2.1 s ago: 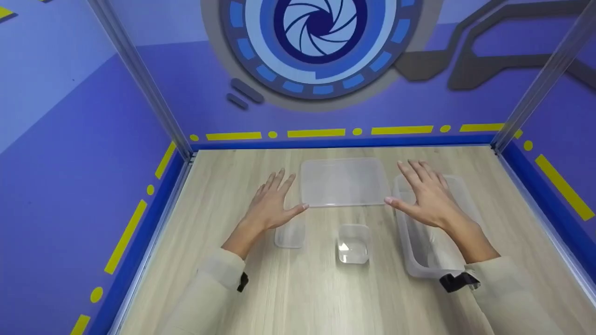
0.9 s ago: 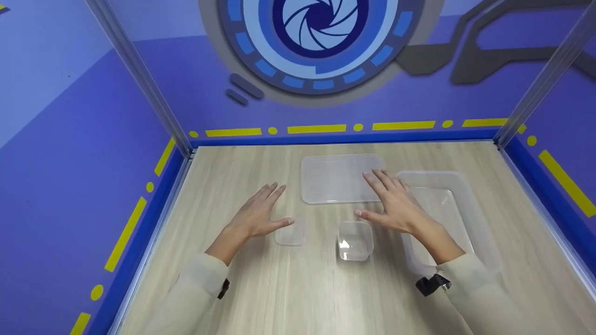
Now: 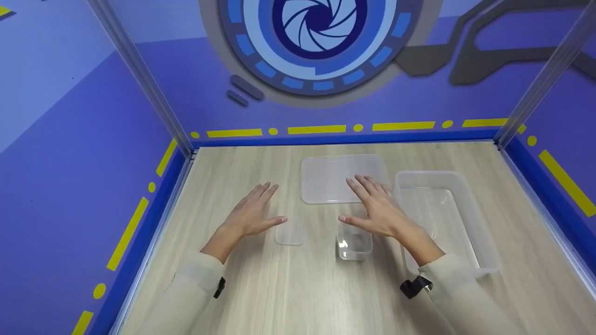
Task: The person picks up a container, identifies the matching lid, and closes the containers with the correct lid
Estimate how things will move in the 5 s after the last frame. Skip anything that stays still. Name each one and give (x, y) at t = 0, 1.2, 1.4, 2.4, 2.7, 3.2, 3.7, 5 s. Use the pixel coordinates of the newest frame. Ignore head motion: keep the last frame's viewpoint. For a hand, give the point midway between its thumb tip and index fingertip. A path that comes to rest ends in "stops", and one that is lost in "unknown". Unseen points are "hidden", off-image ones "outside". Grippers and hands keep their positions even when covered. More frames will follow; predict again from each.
left hand: (285, 205) (286, 208) (286, 214) (287, 231) stops
right hand: (347, 201) (323, 208) unknown

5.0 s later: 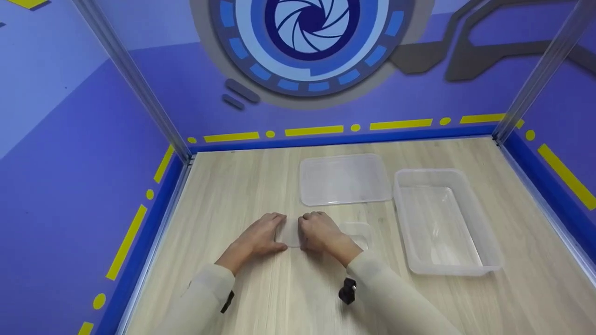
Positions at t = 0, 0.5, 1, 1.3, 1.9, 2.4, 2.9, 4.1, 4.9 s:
small clear square lid: (291, 233) (291, 233) (292, 231) (296, 227) (304, 220) (311, 214) (319, 210) (340, 209) (351, 207)
left hand: (290, 233) (291, 232) (290, 230) (295, 227) (302, 222) (308, 216) (316, 213) (336, 211) (342, 210)
right hand: (307, 235) (307, 235) (306, 230) (309, 226) (316, 221) (324, 216) (332, 213) (355, 211) (367, 209)

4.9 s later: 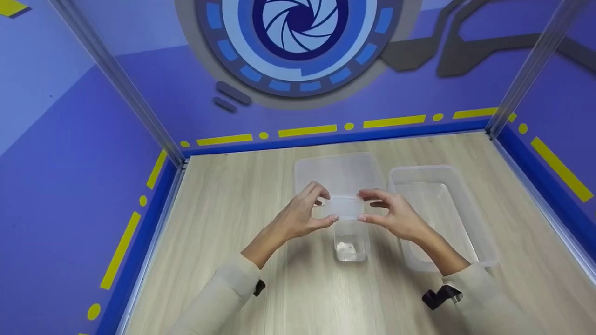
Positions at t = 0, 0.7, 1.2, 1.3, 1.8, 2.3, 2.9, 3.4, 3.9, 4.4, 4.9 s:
left hand: (337, 211) (336, 210) (333, 205) (333, 203) (333, 202) (335, 203) (336, 200) (335, 197) (336, 197) (336, 206) (337, 214)
right hand: (362, 209) (363, 208) (366, 205) (366, 205) (366, 201) (368, 198) (369, 197) (367, 197) (366, 197) (365, 202) (366, 210)

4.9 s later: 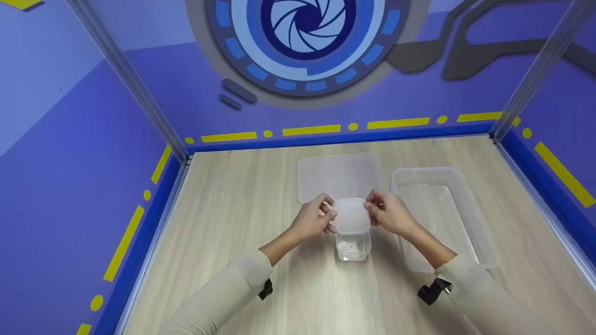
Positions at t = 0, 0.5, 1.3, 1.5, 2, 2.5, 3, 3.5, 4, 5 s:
small clear square lid: (351, 215) (352, 216) (350, 214) (349, 214) (349, 219) (351, 228) (352, 233) stops
left hand: (339, 213) (341, 212) (343, 219) (343, 218) (343, 224) (348, 233) (349, 238) stops
right hand: (368, 210) (369, 208) (362, 210) (359, 213) (358, 224) (362, 231) (363, 239) stops

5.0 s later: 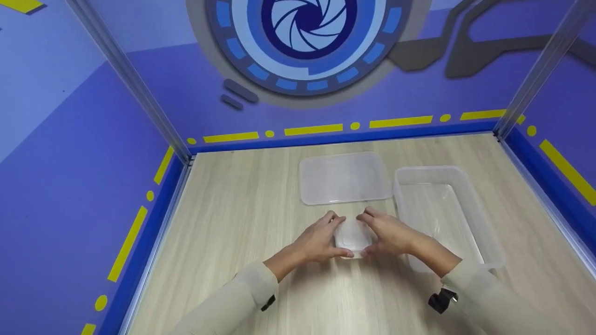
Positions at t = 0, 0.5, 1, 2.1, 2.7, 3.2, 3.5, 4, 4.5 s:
left hand: (353, 239) (352, 237) (353, 237) (352, 237) (352, 236) (348, 223) (338, 203) (326, 180) (314, 170)
right hand: (362, 240) (361, 239) (361, 238) (360, 238) (361, 238) (361, 229) (364, 213) (363, 192) (366, 177)

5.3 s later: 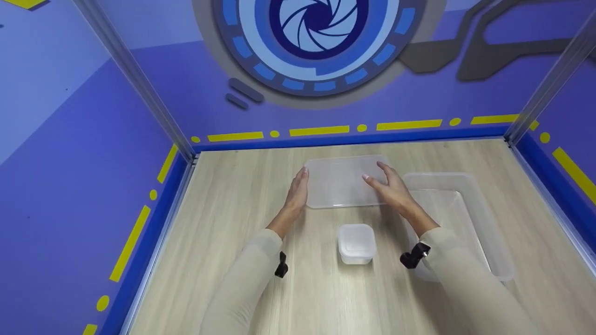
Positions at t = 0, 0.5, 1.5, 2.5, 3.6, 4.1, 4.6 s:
large clear rectangular lid: (348, 181) (348, 181) (345, 182) (345, 185) (341, 177) (345, 173) (346, 169)

